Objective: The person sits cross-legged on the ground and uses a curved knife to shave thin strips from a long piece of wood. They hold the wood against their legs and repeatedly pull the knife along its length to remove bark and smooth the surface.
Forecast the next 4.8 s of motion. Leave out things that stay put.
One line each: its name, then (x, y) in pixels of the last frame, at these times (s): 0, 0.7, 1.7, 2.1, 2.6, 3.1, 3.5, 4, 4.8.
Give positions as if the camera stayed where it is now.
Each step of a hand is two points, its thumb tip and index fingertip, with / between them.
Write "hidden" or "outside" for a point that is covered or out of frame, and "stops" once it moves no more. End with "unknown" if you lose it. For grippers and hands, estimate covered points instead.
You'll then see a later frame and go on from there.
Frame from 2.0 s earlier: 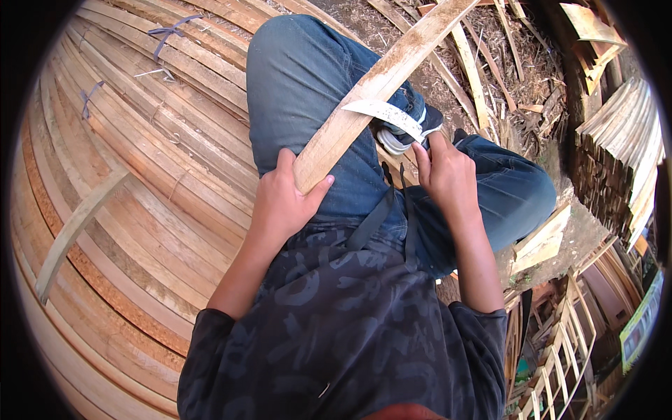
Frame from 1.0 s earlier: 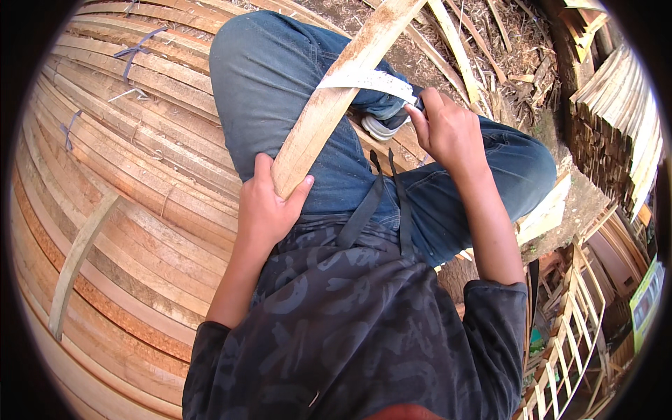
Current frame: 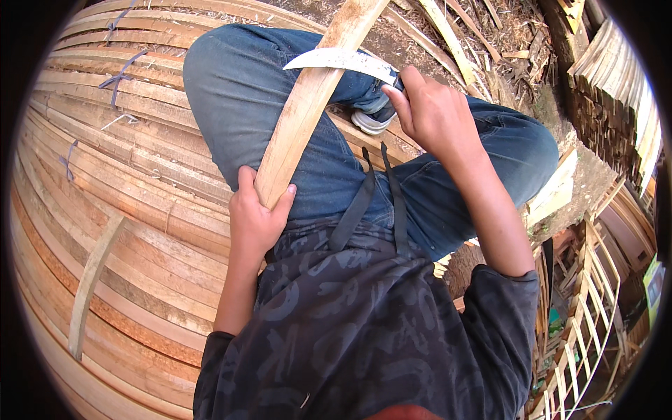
long wooden slat: (309, 98) (313, 98) (311, 103) (309, 107) (311, 104) (304, 105) (307, 104) (300, 106) (292, 114)
curved knife: (372, 67) (479, 54) (375, 105) (357, 109) (525, 57) (357, 90) (454, 46) (382, 50) (336, 109)
left hand: (287, 186)/(263, 183) (287, 186)/(262, 182) (300, 181)/(263, 181) (305, 179)/(265, 181) (304, 180)/(267, 180) (298, 176)/(267, 177) (299, 176)/(266, 176) (299, 176)/(265, 176) (292, 177)/(265, 179)
right hand: (388, 85)/(416, 88) (481, 79)/(490, 94) (387, 135)/(406, 139) (373, 130)/(398, 126) (523, 81)/(524, 95) (373, 108)/(400, 105) (452, 73)/(461, 84) (393, 76)/(419, 81) (351, 133)/(375, 128)

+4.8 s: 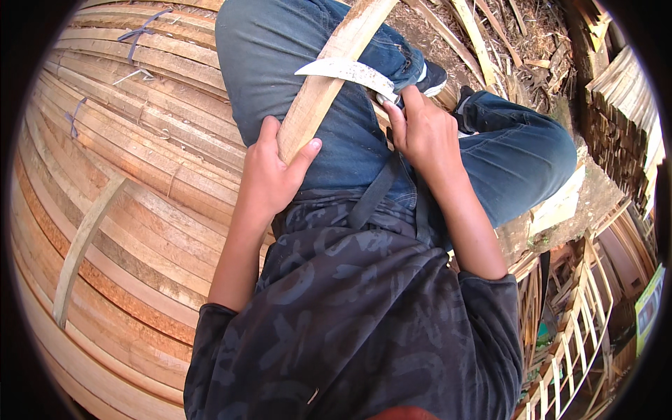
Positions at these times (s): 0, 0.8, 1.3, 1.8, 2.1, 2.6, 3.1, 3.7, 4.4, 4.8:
curved knife: (371, 79) (372, 78) (524, 35) (373, 57) (498, 31) (386, 81) (382, 86) (528, 46) (397, 61) (547, 56)
right hand: (384, 105)/(408, 104) (389, 110)/(412, 112) (519, 56)/(523, 75) (389, 87)/(399, 77) (498, 47)/(498, 53) (408, 113)/(414, 100) (404, 110)/(410, 99) (527, 70)/(527, 68) (412, 82)/(421, 73) (541, 76)/(539, 77)

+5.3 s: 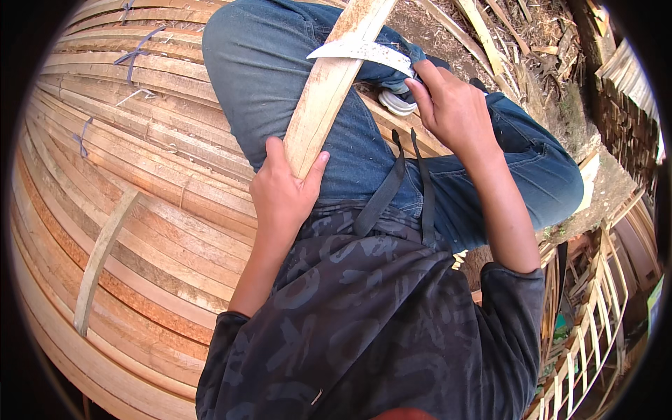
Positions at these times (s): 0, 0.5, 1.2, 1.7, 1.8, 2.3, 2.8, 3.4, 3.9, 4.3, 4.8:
long wooden slat: (329, 82) (333, 71) (335, 51) (351, 38) (357, 34) (362, 44) (375, 32) (365, 32) (346, 44) (349, 28) (359, 19)
curved knife: (387, 57) (567, 50) (383, 57) (567, 50) (571, 62) (383, 76) (437, 32) (482, 77) (399, 65) outside (493, 51)
left hand: (323, 153)/(287, 154) (320, 154)/(286, 155) (308, 153)/(287, 151) (310, 155)/(286, 148) (315, 155)/(288, 150) (326, 154)/(290, 158) (329, 154)/(292, 155) (327, 154)/(292, 156) (325, 149)/(292, 151) (326, 147)/(294, 148) (322, 153)/(292, 150)
right hand: (408, 81)/(422, 76) (565, 62)/(566, 68) (400, 82)/(414, 78) (561, 63)/(560, 69) (565, 77)/(563, 83) (405, 106)/(412, 89) (458, 55)/(463, 45) (490, 111)/(492, 102) (418, 91)/(428, 80) (478, 16)/(483, 21) (488, 82)/(478, 84)

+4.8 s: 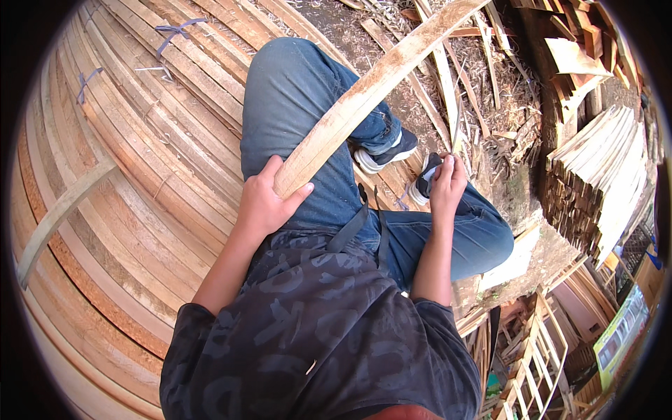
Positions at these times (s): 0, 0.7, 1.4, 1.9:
long wooden slat: (370, 90) (366, 101) (382, 90) (357, 107)
curved knife: (457, 133) (376, 141) (549, 141) (358, 148)
right hand: (447, 157)/(438, 157) (390, 166)/(399, 159) (541, 158)/(541, 161) (373, 175)/(379, 167)

